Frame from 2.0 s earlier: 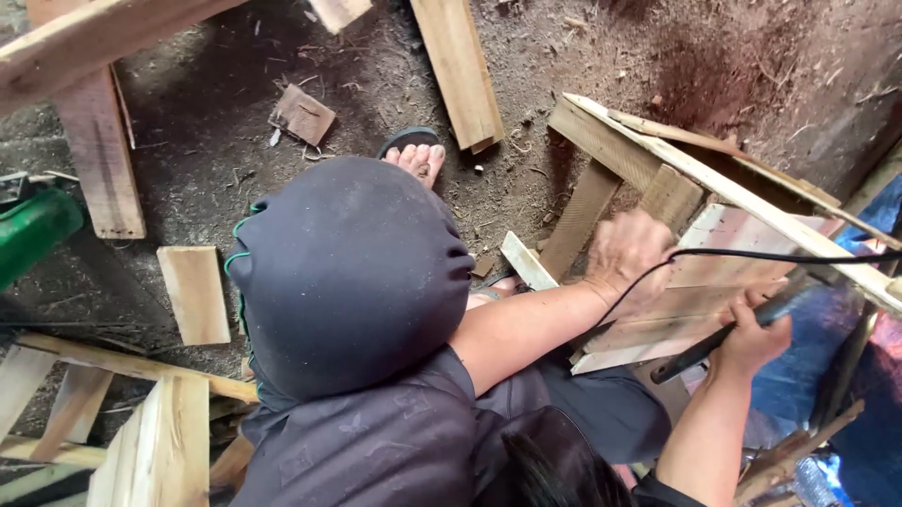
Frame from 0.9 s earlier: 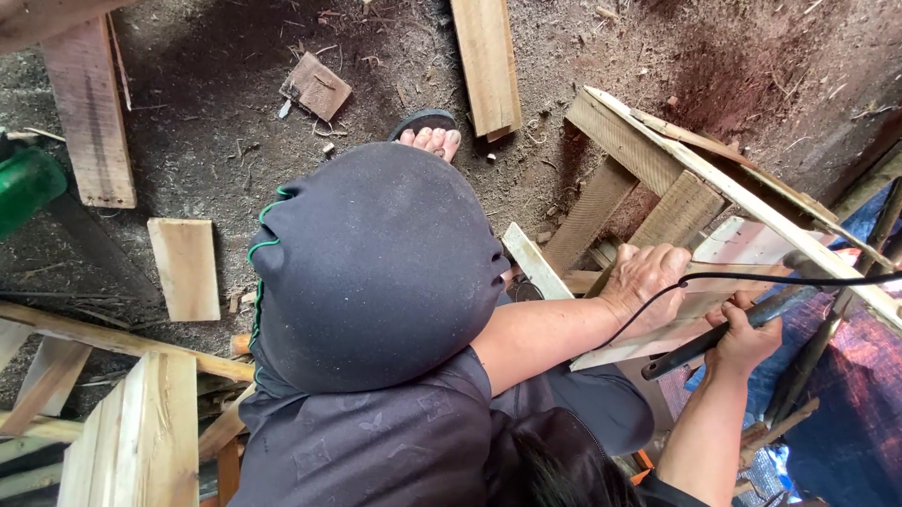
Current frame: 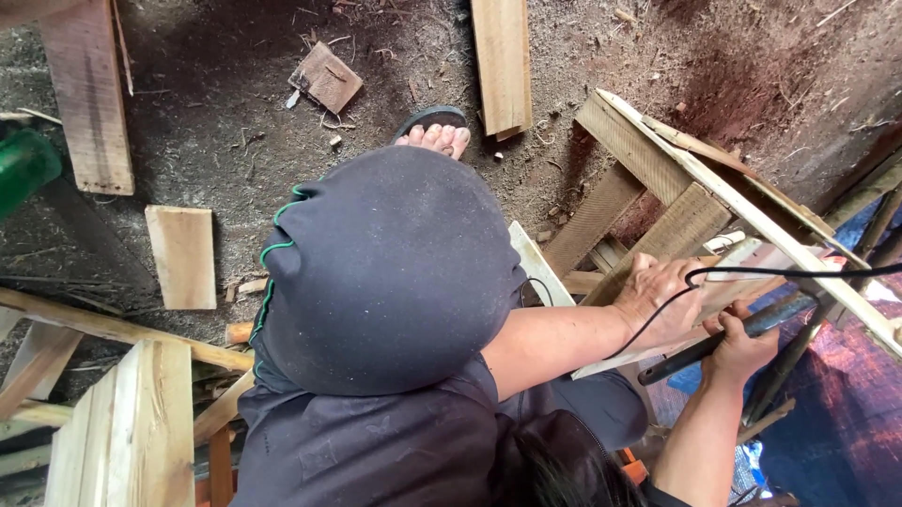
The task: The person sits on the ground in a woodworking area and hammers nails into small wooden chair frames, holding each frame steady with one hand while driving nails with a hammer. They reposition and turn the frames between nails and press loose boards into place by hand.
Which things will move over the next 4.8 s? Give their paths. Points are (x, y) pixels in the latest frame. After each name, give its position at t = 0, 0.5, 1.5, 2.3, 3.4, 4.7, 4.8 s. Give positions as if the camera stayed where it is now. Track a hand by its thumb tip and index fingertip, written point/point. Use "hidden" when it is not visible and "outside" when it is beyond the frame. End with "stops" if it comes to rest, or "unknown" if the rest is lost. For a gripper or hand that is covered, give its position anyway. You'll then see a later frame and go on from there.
claw hammer with black handle: (733, 334) (740, 341) (748, 345) (739, 336) (734, 339) (675, 399) (672, 401)
small wooden chair with pale and brown seat slats: (702, 279) (703, 283) (695, 289) (685, 280) (689, 283) (714, 305) (716, 308)
left hand: (702, 295)/(714, 266) (707, 291)/(687, 268) (701, 299)/(679, 275) (689, 299)/(686, 270) (685, 300)/(672, 277) (693, 286)/(685, 281) (709, 282)/(707, 277)
right hand: (729, 315)/(747, 308) (744, 322)/(757, 318) (762, 328)/(770, 328) (748, 319)/(757, 320) (741, 324)/(745, 316) (682, 367)/(685, 383) (683, 369)/(682, 383)

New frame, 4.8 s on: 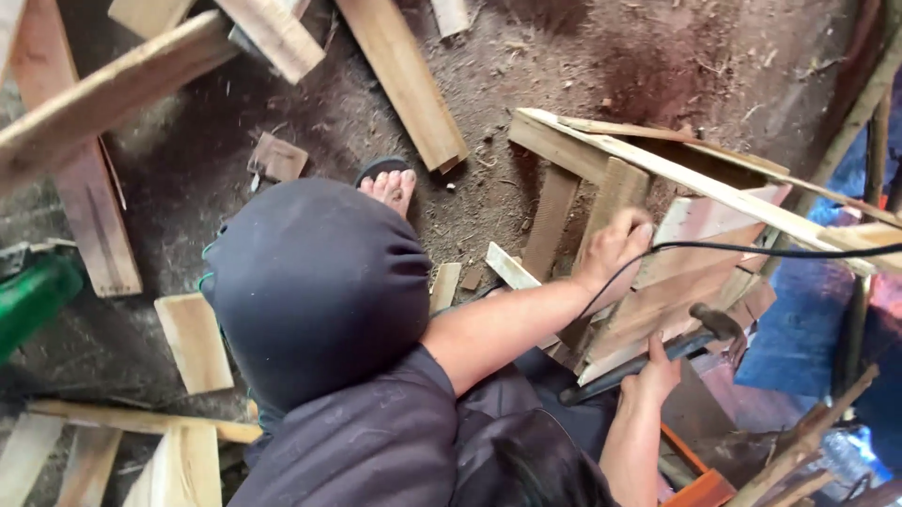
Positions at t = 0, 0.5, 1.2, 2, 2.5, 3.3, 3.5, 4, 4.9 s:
claw hammer with black handle: (654, 358) (652, 357) (637, 344) (632, 332) (624, 331) (626, 330) (628, 335) (638, 341) (645, 348)
small wooden chair with pale and brown seat slats: (674, 258) (660, 251) (652, 237) (656, 219) (657, 220) (662, 222) (662, 229) (671, 227) (665, 235)
left hand: (647, 229)/(649, 226) (635, 219)/(651, 211) (613, 202)/(597, 179) (638, 215)/(631, 209) (638, 227)/(638, 206) (598, 218)/(591, 212) (645, 228)/(644, 241) (653, 229)/(649, 230) (650, 246)/(639, 238)
right hand: (661, 325)/(663, 340) (659, 330)/(663, 340) (642, 317)/(640, 326) (638, 306)/(632, 317) (628, 305)/(621, 308) (628, 306)/(623, 304) (630, 312)/(626, 307) (641, 314)/(639, 320) (646, 323)/(637, 324)

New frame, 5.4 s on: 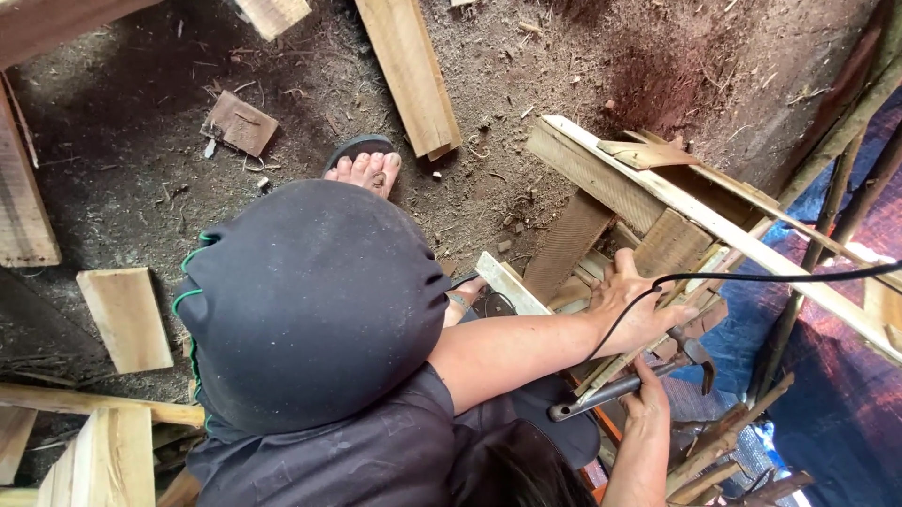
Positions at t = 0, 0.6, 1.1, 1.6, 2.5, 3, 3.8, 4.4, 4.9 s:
claw hammer with black handle: (637, 380) (662, 431) (788, 386) (752, 373) (727, 382) (723, 387) (706, 377) (700, 369) (696, 366)
small wooden chair with pale and brown seat slats: (681, 279) (711, 311) (766, 313) (732, 330) (720, 327) (715, 331) (705, 323) (699, 316) (695, 313)
left hand: (689, 313)/(671, 294) (702, 318)/(690, 306) (727, 317)/(719, 304) (689, 312)/(699, 275) (693, 319)/(689, 277) (698, 318)/(683, 280) (689, 313)/(673, 276) (682, 308)/(666, 272) (678, 305)/(661, 269)
right hand: (641, 357)/(634, 356) (691, 399)/(689, 407) (698, 383)/(756, 359) (682, 381)/(727, 351) (661, 382)/(706, 358) (658, 387)/(695, 366) (638, 375)/(688, 352) (636, 370)/(686, 346) (632, 365)/(682, 341)

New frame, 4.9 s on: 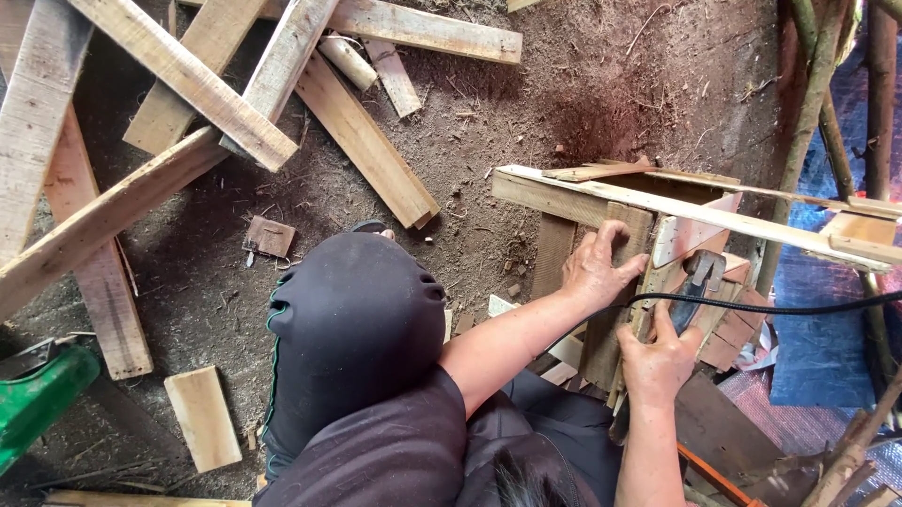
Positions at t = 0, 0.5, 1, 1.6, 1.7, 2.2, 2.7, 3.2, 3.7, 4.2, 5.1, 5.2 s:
claw hammer with black handle: (676, 318) (669, 312) (652, 302) (647, 311) (647, 312) (644, 281) (640, 285) (639, 284) (659, 286) (654, 263) (738, 349) (718, 333)
small wooden chair with pale and brown seat slats: (662, 269) (657, 264) (643, 254) (636, 262) (634, 261) (629, 262) (621, 257) (616, 259) (617, 254) (647, 247) (698, 254) (693, 247)
left hand: (643, 261)/(625, 235) (654, 265)/(626, 234) (640, 245)/(628, 257) (620, 240)/(607, 246) (619, 237)/(606, 244) (623, 237)/(602, 243) (606, 235)/(590, 235) (608, 237)/(593, 241) (607, 226)/(588, 238) (608, 220)/(587, 235) (644, 261)/(593, 219) (642, 261)/(587, 224)
right hand: (623, 329)/(660, 299) (619, 319)/(650, 292) (609, 298)/(635, 279) (624, 305)/(642, 281) (635, 305)/(655, 277) (644, 278)/(678, 253) (632, 287)/(656, 254) (634, 291)/(661, 261) (644, 282)/(681, 256) (638, 277)/(647, 255) (730, 342)/(746, 332) (711, 329)/(726, 317)

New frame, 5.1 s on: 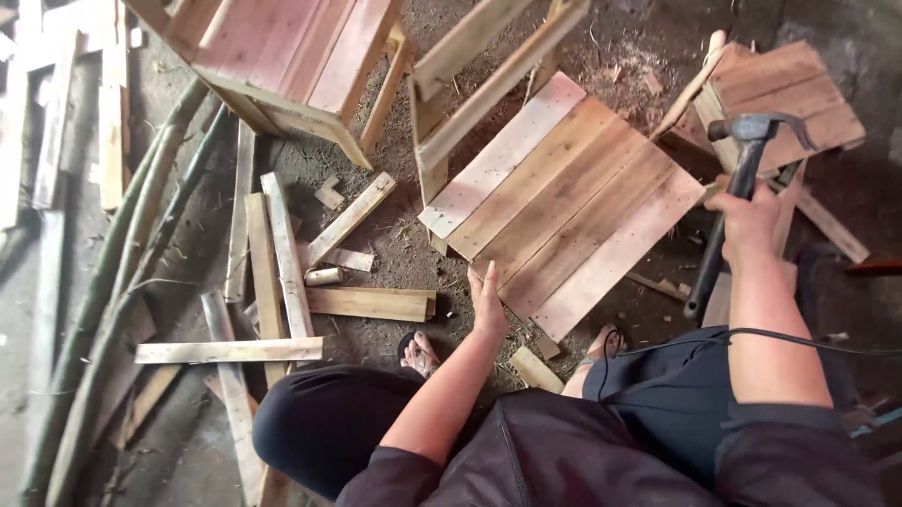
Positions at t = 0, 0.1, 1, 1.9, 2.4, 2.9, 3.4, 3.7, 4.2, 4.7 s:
claw hammer with black handle: (736, 197) (725, 195) (641, 264) (633, 252) (634, 256) (635, 254) (627, 258) (629, 272) (626, 267) (620, 263)
small wooden chair with pale and brown seat slats: (557, 201) (556, 198) (516, 187) (512, 186) (510, 186) (514, 193) (512, 193) (504, 188) (507, 192) (498, 185)
left hand: (490, 265)/(468, 264) (490, 265)/(469, 269) (411, 189)/(413, 207) (396, 231)/(394, 225) (401, 238)/(378, 238) (403, 242)/(406, 239) (423, 276)/(413, 268) (418, 272)/(388, 259) (429, 282)/(393, 266) (435, 284)/(401, 272)
right hand: (714, 203)/(724, 177) (707, 201)/(714, 176) (619, 272)/(631, 260) (607, 257)/(625, 243) (613, 260)/(631, 248) (618, 257)/(632, 243) (614, 257)/(628, 245) (606, 262)/(624, 253) (601, 259)/(625, 249) (604, 254)/(623, 245)

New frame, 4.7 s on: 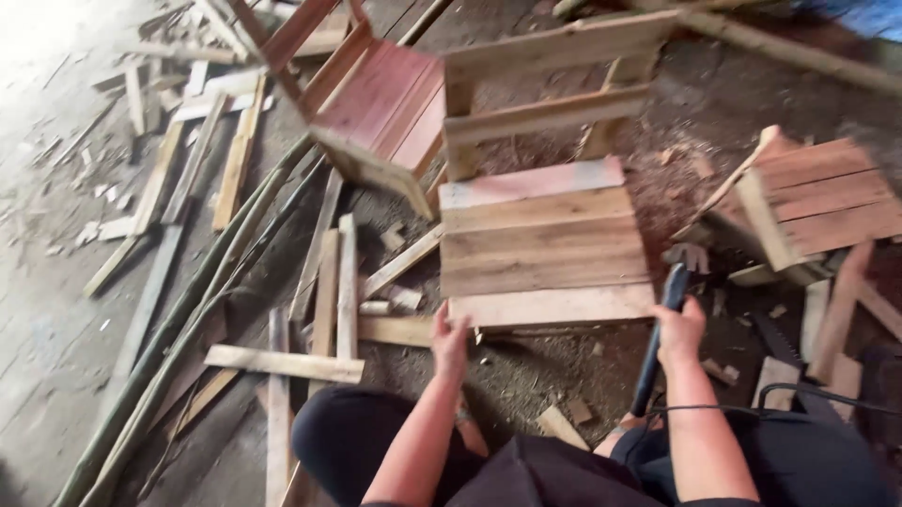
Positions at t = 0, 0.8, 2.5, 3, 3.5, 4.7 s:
claw hammer with black handle: (664, 321) (659, 110) (645, 122) (647, 107) (695, 106) (703, 181)
small wooden chair with pale and brown seat slats: (543, 232) (528, 252) (533, 249) (542, 245) (545, 255) (558, 254)
left hand: (475, 311)/(450, 298) (451, 261)/(432, 243) (463, 254)/(443, 237) (472, 253)/(453, 237) (469, 253)/(444, 243) (477, 243)/(458, 227)
right hand: (647, 310)/(669, 304) (672, 67)/(668, 50) (681, 76)/(672, 78) (656, 48)/(650, 52) (690, 79)/(697, 84) (688, 146)/(692, 157)

